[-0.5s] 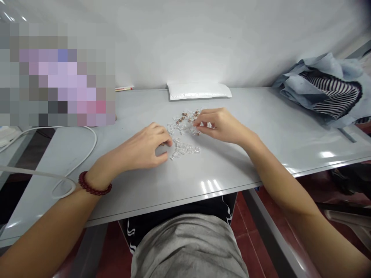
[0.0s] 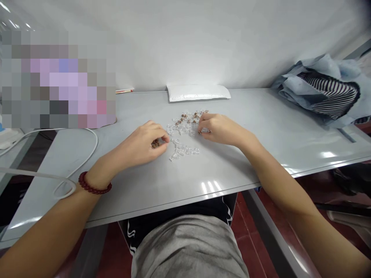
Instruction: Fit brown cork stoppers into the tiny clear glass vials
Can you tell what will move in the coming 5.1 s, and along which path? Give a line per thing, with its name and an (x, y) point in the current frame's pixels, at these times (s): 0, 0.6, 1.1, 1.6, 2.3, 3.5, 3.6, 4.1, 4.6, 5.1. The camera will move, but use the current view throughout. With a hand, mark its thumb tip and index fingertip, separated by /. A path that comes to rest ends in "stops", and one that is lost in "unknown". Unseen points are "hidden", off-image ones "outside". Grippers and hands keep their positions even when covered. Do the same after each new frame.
tiny clear glass vial: (200, 132) (181, 143) hidden hidden hidden hidden hidden hidden hidden hidden
small brown cork stopper: (201, 133) (180, 141) (165, 147) hidden hidden hidden hidden hidden hidden hidden
tiny clear glass vial: (211, 127) (211, 127) (211, 127) (211, 127) (198, 128) hidden hidden hidden hidden hidden
tiny clear glass vial: hidden hidden hidden hidden hidden hidden hidden hidden (210, 114) (183, 137)
left hand: (166, 144)/(166, 146) (179, 144)/(175, 151) (163, 148)/(164, 143) (169, 139)/(168, 144) (173, 133)/(171, 136) (168, 139)/(165, 140) (165, 139)/(165, 140) (163, 140)/(163, 142) (165, 133)/(165, 138) (183, 141)/(181, 143)
right hand: (206, 132)/(200, 136) (184, 143)/(184, 144) (198, 133)/(196, 135) (217, 128)/(212, 127) (203, 130)/(200, 131) (219, 123)/(214, 121) (218, 124)/(211, 121) (224, 126)/(224, 121) (212, 120)/(203, 114) (183, 136)/(186, 137)

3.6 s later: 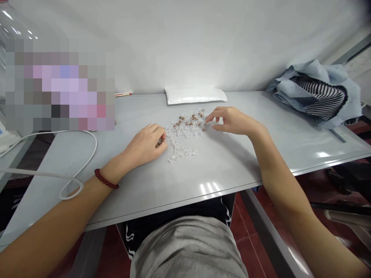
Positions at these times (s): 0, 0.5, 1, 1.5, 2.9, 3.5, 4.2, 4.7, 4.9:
tiny clear glass vial: hidden hidden (207, 117) (181, 139) hidden hidden hidden hidden hidden
tiny clear glass vial: hidden hidden hidden hidden (201, 125) (190, 127) (179, 142) (188, 140) hidden
left hand: (163, 141)/(163, 142) (161, 142)/(162, 144) (164, 135)/(163, 140) (181, 143)/(179, 144) (161, 142)/(157, 147) (173, 138)/(172, 138) (173, 144)/(172, 150) (155, 142)/(149, 148) (157, 138)/(157, 142)
right hand: (215, 126)/(208, 123) (221, 128)/(221, 123) (209, 122)/(201, 117) (181, 138)/(185, 139) (205, 128)/(201, 127) (192, 129)/(188, 126) (181, 144)/(179, 140) (189, 140)/(189, 136) (191, 129)/(191, 129)

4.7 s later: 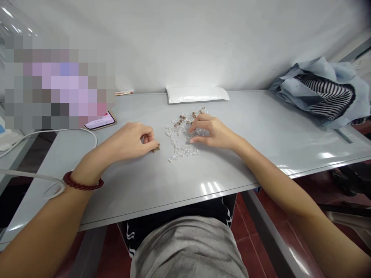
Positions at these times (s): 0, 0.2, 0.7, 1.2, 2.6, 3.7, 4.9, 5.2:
tiny clear glass vial: hidden hidden hidden (173, 125) (174, 133) hidden hidden hidden
tiny clear glass vial: hidden hidden hidden hidden hidden (181, 122) (171, 132) (171, 128)
left hand: (155, 142)/(149, 148) (157, 137)/(158, 142) (168, 138)/(163, 145) (168, 135)/(158, 145) (171, 134)/(170, 139) (164, 144)/(162, 147) (170, 136)/(167, 144) (165, 140)/(163, 148)
right hand: (190, 139)/(190, 135) (192, 128)/(192, 128) (178, 120)/(172, 120) (178, 127)/(173, 130) (177, 135)/(176, 132) (184, 122)/(180, 124) (170, 131)/(170, 134) (172, 125)/(173, 128)

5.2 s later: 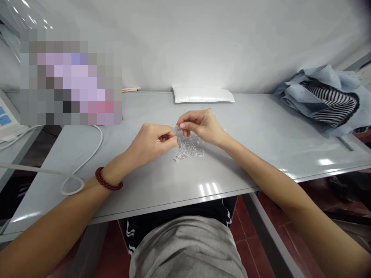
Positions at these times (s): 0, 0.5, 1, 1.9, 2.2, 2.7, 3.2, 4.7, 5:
small brown cork stopper: (175, 137) (163, 140) hidden hidden hidden hidden hidden hidden hidden
tiny clear glass vial: hidden hidden (189, 118) (180, 130) (183, 130) hidden hidden hidden hidden
left hand: (172, 139)/(169, 146) (161, 142)/(158, 142) (173, 144)/(170, 144) (178, 137)/(175, 135) (175, 136)/(173, 141) (167, 145)/(169, 142) (176, 142)/(169, 146) (168, 135)/(165, 139) (162, 136)/(165, 141)
right hand: (180, 125)/(180, 127) (186, 127)/(185, 132) (193, 118)/(186, 119) (184, 130)/(182, 131) (186, 130)/(184, 132) (200, 124)/(195, 125) (201, 132)/(197, 135) (194, 124)/(194, 129) (192, 125)/(192, 127)

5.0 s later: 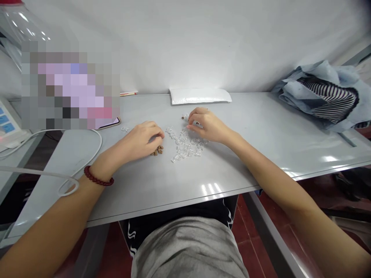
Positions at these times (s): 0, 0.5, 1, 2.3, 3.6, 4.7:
tiny clear glass vial: (184, 117) (180, 116) (183, 113) (183, 135) hidden hidden
left hand: (159, 138)/(162, 142) (173, 138)/(168, 147) (115, 147)/(121, 148) (181, 139)/(179, 144) (171, 136)/(169, 142) (174, 147)/(169, 147)
right hand: (189, 126)/(189, 128) (185, 118)/(180, 119) (188, 115)/(184, 114) (185, 134)/(183, 135) (196, 126)/(194, 126) (214, 121)/(208, 121)

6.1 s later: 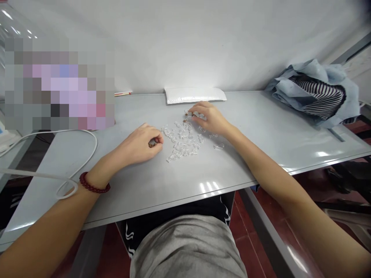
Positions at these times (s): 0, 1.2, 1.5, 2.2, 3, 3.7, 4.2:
tiny clear glass vial: hidden hidden (194, 119) (178, 125) (175, 142) hidden hidden
left hand: (159, 145)/(160, 147) (161, 144)/(161, 145) (160, 140)/(160, 142) (175, 138)/(172, 137) (173, 144)/(164, 154) (161, 144)/(163, 141) (163, 140)/(160, 146)
right hand: (193, 118)/(188, 116) (196, 120)/(194, 121) (197, 123)/(194, 124) (181, 125)/(183, 123) (180, 140)/(178, 143) (197, 117)/(197, 121) (200, 118)/(198, 117)

